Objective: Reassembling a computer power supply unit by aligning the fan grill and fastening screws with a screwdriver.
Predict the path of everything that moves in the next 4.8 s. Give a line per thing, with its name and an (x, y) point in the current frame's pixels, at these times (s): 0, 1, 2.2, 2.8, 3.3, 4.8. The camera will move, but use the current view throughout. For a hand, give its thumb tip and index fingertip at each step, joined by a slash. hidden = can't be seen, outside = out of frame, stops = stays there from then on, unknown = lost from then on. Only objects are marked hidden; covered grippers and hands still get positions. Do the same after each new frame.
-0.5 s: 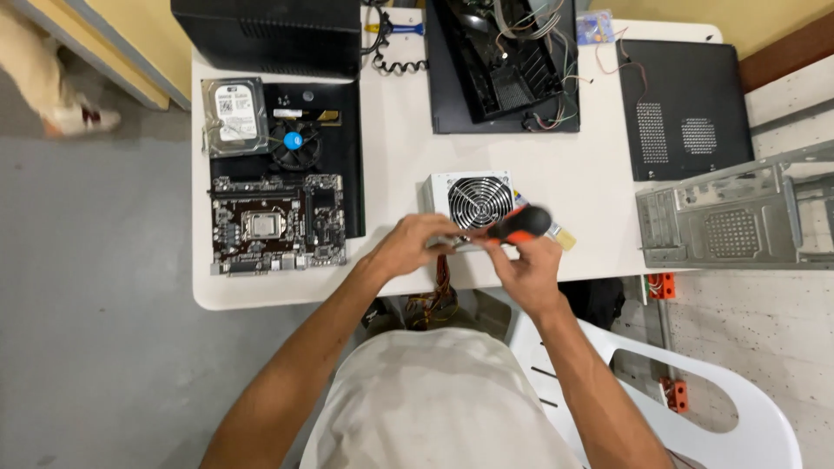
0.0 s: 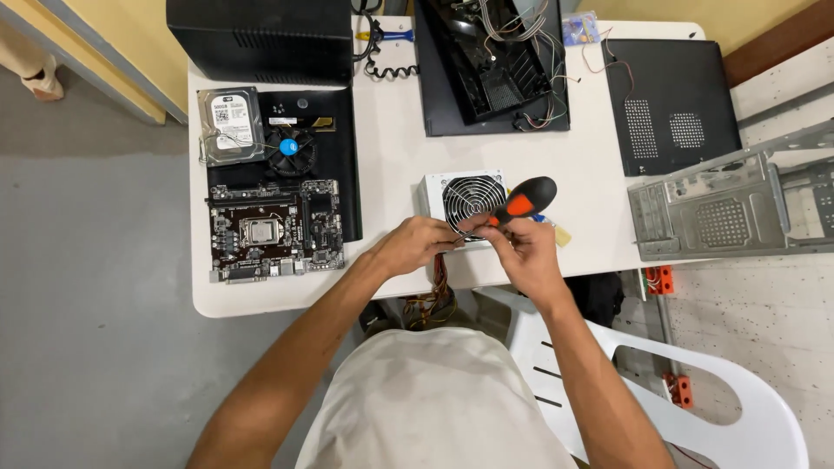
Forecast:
black and orange screwdriver: (516, 207) (501, 223) (513, 225) (510, 214) (501, 231) (501, 218)
left hand: (456, 245)/(464, 243) (459, 245)/(467, 242) (467, 247)/(470, 238) (466, 241)/(476, 230) (469, 243)/(487, 235) (478, 236)/(481, 234)
right hand: (469, 227)/(468, 223) (459, 233)/(467, 229) (468, 239)/(480, 229) (477, 236)/(479, 219) (520, 229)/(489, 200) (498, 235)/(499, 195)

